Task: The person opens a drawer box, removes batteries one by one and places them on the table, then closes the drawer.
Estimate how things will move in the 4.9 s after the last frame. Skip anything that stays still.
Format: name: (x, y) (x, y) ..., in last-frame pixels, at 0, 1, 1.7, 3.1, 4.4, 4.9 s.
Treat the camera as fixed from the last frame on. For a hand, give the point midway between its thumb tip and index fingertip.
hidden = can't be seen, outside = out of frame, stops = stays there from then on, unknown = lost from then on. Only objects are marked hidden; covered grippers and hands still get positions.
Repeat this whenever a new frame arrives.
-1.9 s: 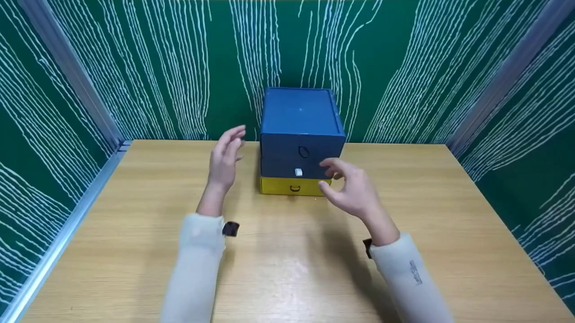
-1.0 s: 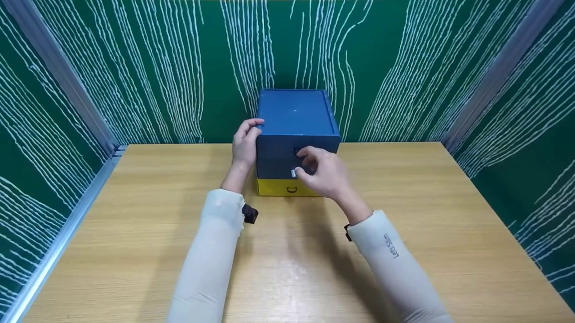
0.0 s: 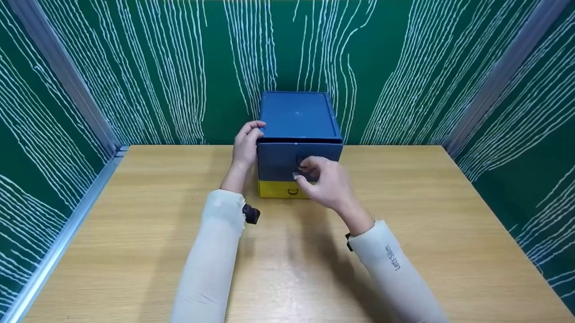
blue drawer with loop handle: (298, 161) (301, 162) (302, 167) (303, 172) (302, 178) (303, 179)
right hand: (310, 170) (315, 185) (317, 197) (317, 208) (320, 219) (320, 221)

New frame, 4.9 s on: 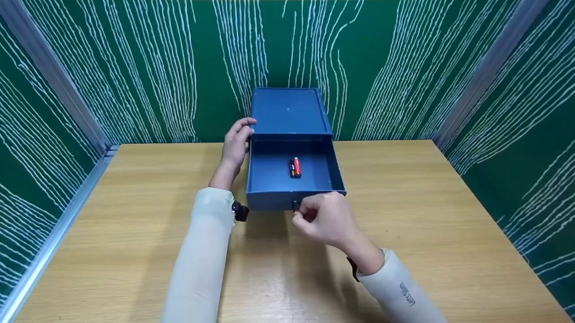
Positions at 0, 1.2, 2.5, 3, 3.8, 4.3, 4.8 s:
right hand: (311, 216) (314, 205) (307, 159) (307, 163) (307, 165) (309, 167) (312, 168)

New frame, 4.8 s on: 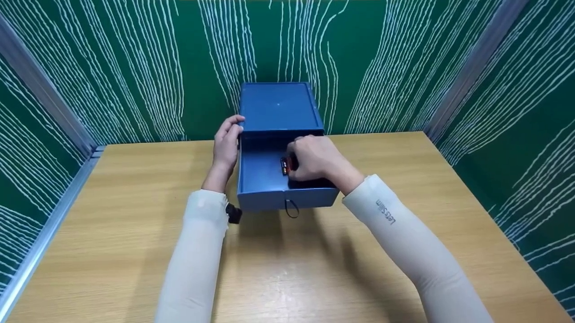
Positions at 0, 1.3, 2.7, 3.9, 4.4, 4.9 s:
red battery: (289, 165) (289, 163) (305, 147) (322, 145) (328, 146) (332, 148)
right hand: (304, 164) (302, 161) (316, 147) (333, 144) (338, 146) (342, 148)

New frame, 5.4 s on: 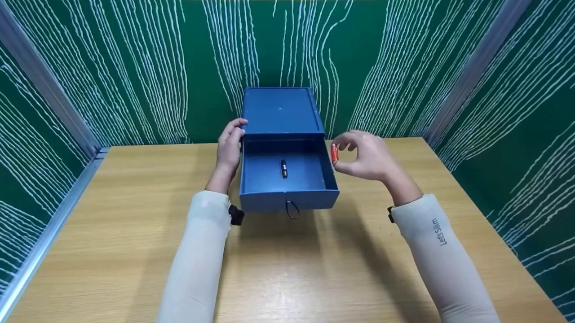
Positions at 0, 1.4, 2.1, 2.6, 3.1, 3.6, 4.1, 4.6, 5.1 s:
red battery: (334, 153) (339, 170) (339, 176) (338, 179) (337, 183) (338, 189) (338, 193) (338, 197) (338, 199)
right hand: (345, 153) (350, 170) (350, 176) (347, 181) (345, 184) (346, 188) (347, 191) (347, 193) (348, 196)

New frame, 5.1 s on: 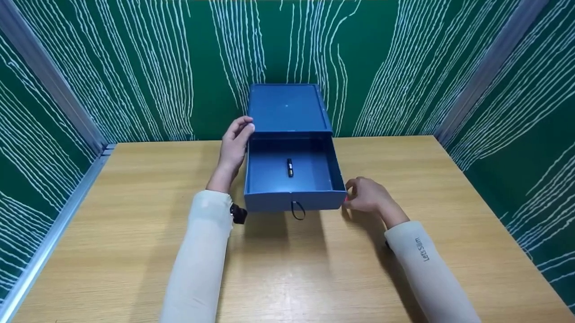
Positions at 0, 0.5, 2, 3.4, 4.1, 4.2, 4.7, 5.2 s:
right hand: (356, 195) (358, 196) (356, 196) (360, 183) (360, 175) (360, 174) (362, 170) (361, 165)

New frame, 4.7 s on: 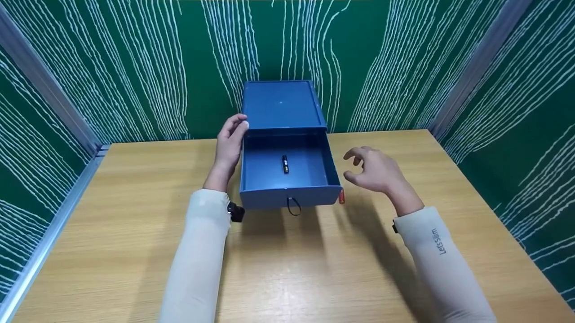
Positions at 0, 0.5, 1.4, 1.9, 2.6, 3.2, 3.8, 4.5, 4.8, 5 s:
right hand: (357, 165) (356, 159) (352, 145) (345, 139) (325, 142) (310, 146) (298, 152) (295, 160) stops

